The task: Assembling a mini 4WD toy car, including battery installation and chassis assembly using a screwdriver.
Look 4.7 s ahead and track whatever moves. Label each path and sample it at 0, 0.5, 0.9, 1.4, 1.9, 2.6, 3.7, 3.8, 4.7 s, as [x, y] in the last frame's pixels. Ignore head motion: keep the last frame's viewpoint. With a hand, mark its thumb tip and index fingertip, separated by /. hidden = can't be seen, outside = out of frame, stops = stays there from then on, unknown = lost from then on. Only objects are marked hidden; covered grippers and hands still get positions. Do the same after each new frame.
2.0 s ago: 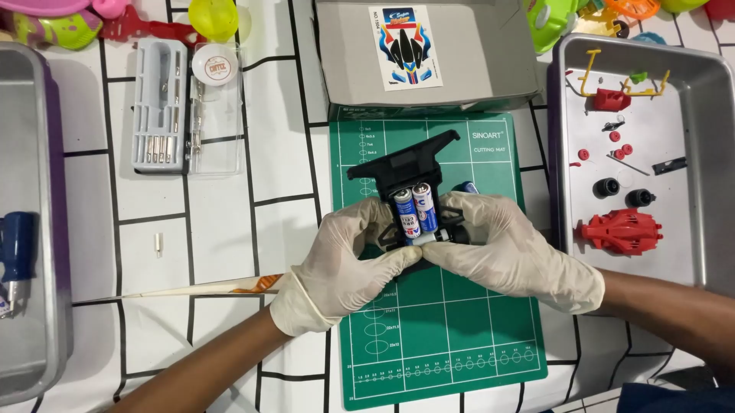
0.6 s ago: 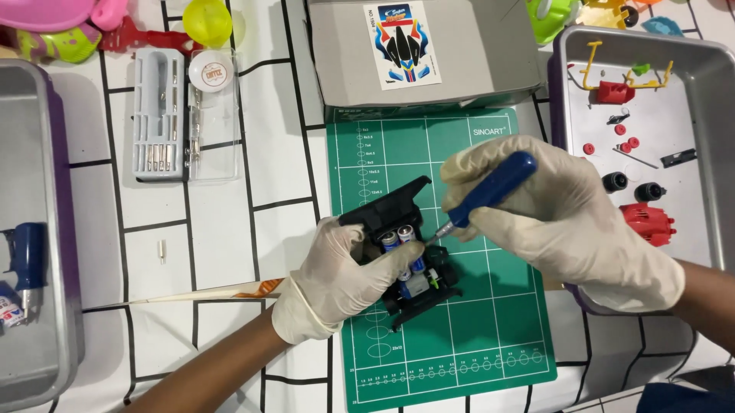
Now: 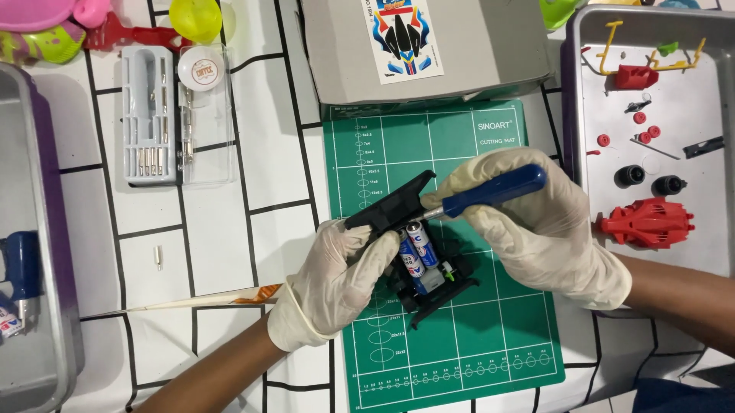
blue-handled screwdriver: [479, 197] [477, 208] [478, 206] [479, 208] stops
left hand: [362, 227]/[393, 230] [363, 228]/[393, 233] [381, 240]/[392, 217] [370, 231]/[394, 229] [437, 287]/[435, 218] [417, 263]/[426, 190] [410, 259]/[429, 217] [383, 231]/[425, 211] [395, 238]/[422, 211]
right hand: [476, 215]/[480, 177] [476, 229]/[481, 189] [474, 228]/[475, 187] [474, 231]/[474, 192] [475, 230]/[475, 192] [473, 233]/[476, 200] [475, 234]/[477, 193] stops

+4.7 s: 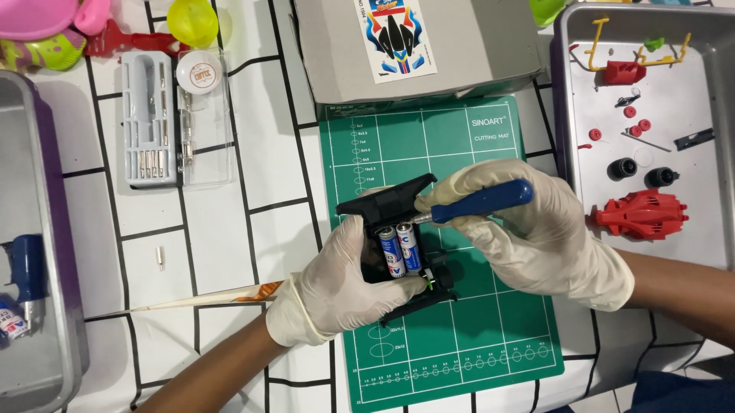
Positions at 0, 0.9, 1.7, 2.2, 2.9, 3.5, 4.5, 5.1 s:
blue-handled screwdriver: [469, 205] [471, 232] [468, 213] stops
left hand: [390, 234]/[417, 207] [397, 242]/[414, 214] [417, 258]/[423, 209] [430, 274]/[423, 212] [406, 259]/[413, 186] [432, 277]/[422, 206] [421, 260]/[430, 209] [428, 272]/[425, 209]
right hand: [467, 226]/[462, 186] [456, 234]/[460, 222] [467, 232]/[466, 198] [464, 232]/[464, 199] [461, 233]/[462, 201] [465, 235]/[466, 201] [469, 230]/[465, 197] [465, 226]/[463, 195]

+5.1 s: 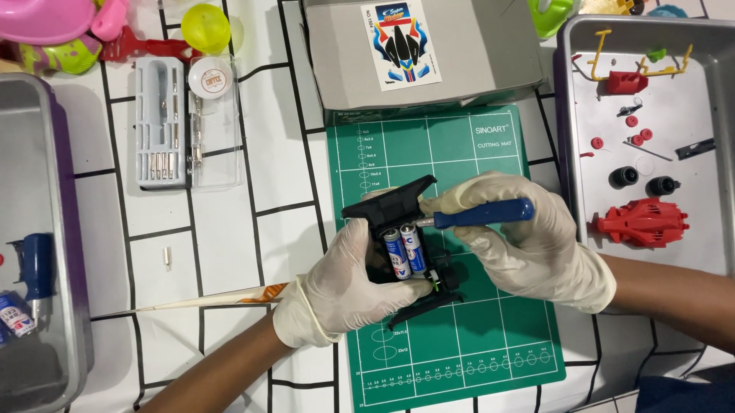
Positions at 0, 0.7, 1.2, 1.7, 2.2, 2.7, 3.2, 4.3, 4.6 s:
blue-handled screwdriver: [471, 216] [471, 211] [471, 212] [472, 208] [472, 208] [471, 210] [471, 210] [445, 194] [450, 195]
left hand: [432, 276]/[429, 215] [427, 270]/[428, 215] [424, 266]/[428, 210] [414, 250]/[431, 208] [391, 237]/[424, 193] [369, 224]/[421, 188] [419, 262]/[429, 208] [412, 255]/[414, 221] [408, 265]/[408, 203]
right hand: [469, 231]/[467, 201] [467, 230]/[467, 200] [468, 231]/[466, 199] [468, 227]/[469, 192] [467, 225]/[467, 193] [466, 224]/[468, 194] [469, 228]/[471, 195] [437, 207]/[458, 192] [457, 197]/[445, 165]

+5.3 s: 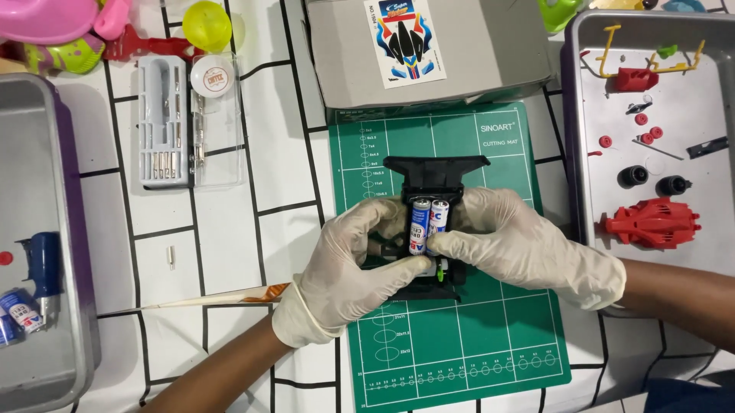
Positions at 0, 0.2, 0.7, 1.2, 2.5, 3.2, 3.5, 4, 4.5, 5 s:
black toy car chassis with batteries: [428, 227] [423, 231] [423, 237] [421, 244] [417, 249] [415, 248] [415, 249] [414, 250] [406, 260] [405, 264]
left hand: [428, 260]/[416, 220] [422, 253]/[400, 239] [421, 254]/[396, 246] [417, 250]/[393, 249] [418, 243]/[391, 252] [419, 256]/[411, 231] [421, 256]/[412, 237] [427, 263]/[417, 246] [426, 263]/[421, 255] [423, 261]/[412, 256]
right hand: [436, 243]/[412, 232] [432, 251]/[407, 235] [428, 249]/[422, 252] [427, 261]/[414, 255] [430, 255]/[431, 258] [428, 262]/[402, 245] [430, 266]/[400, 233] [435, 270]/[403, 248] [425, 281]/[400, 258] [454, 195]/[470, 189]

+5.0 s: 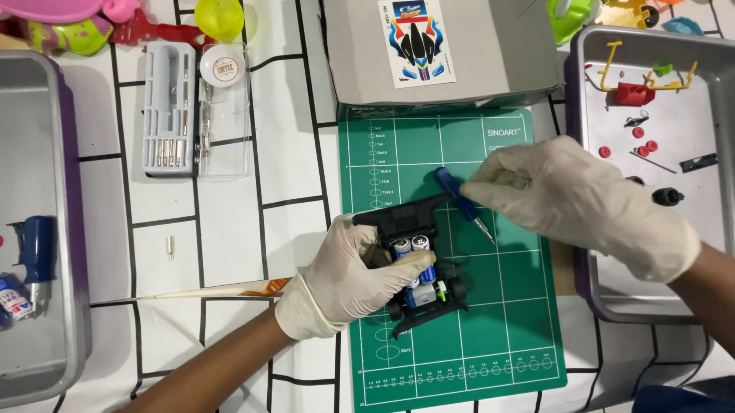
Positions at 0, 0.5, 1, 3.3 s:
blue-handled screwdriver: [464, 203] [511, 149] [496, 222] [495, 220]
left hand: [432, 260]/[421, 255] [423, 249]/[416, 247] [381, 240]/[420, 247] [436, 257]/[439, 231]
right hand: [466, 196]/[479, 191] [511, 162]/[505, 130] [478, 241]/[485, 212] [491, 237]/[495, 205]

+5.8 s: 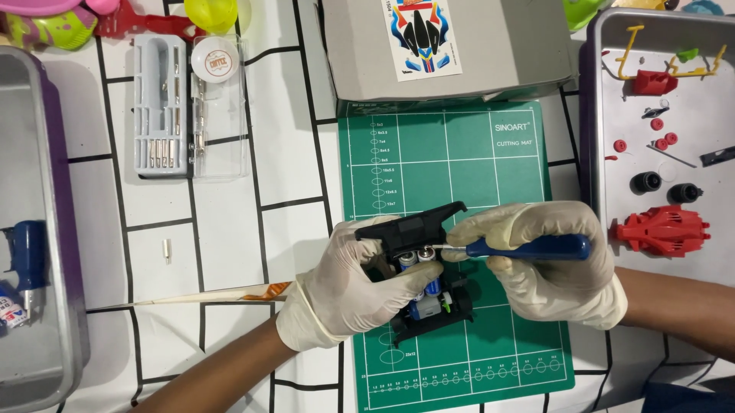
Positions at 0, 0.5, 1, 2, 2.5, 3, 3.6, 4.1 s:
blue-handled screwdriver: [512, 248] [520, 267] [517, 266] [515, 265] stops
left hand: [440, 266]/[444, 242] [415, 257]/[436, 254] [426, 257]/[438, 245] [402, 248]/[434, 251] [444, 267]/[446, 244] [444, 268]/[446, 245] [440, 269]/[444, 246] [441, 273]/[442, 254]
right hand: [495, 260]/[500, 241] [497, 276]/[498, 269] [495, 279]/[496, 264] [497, 278]/[497, 255] [491, 269]/[506, 263] [491, 273]/[498, 259] [495, 271]/[502, 257] [495, 274]/[502, 252]

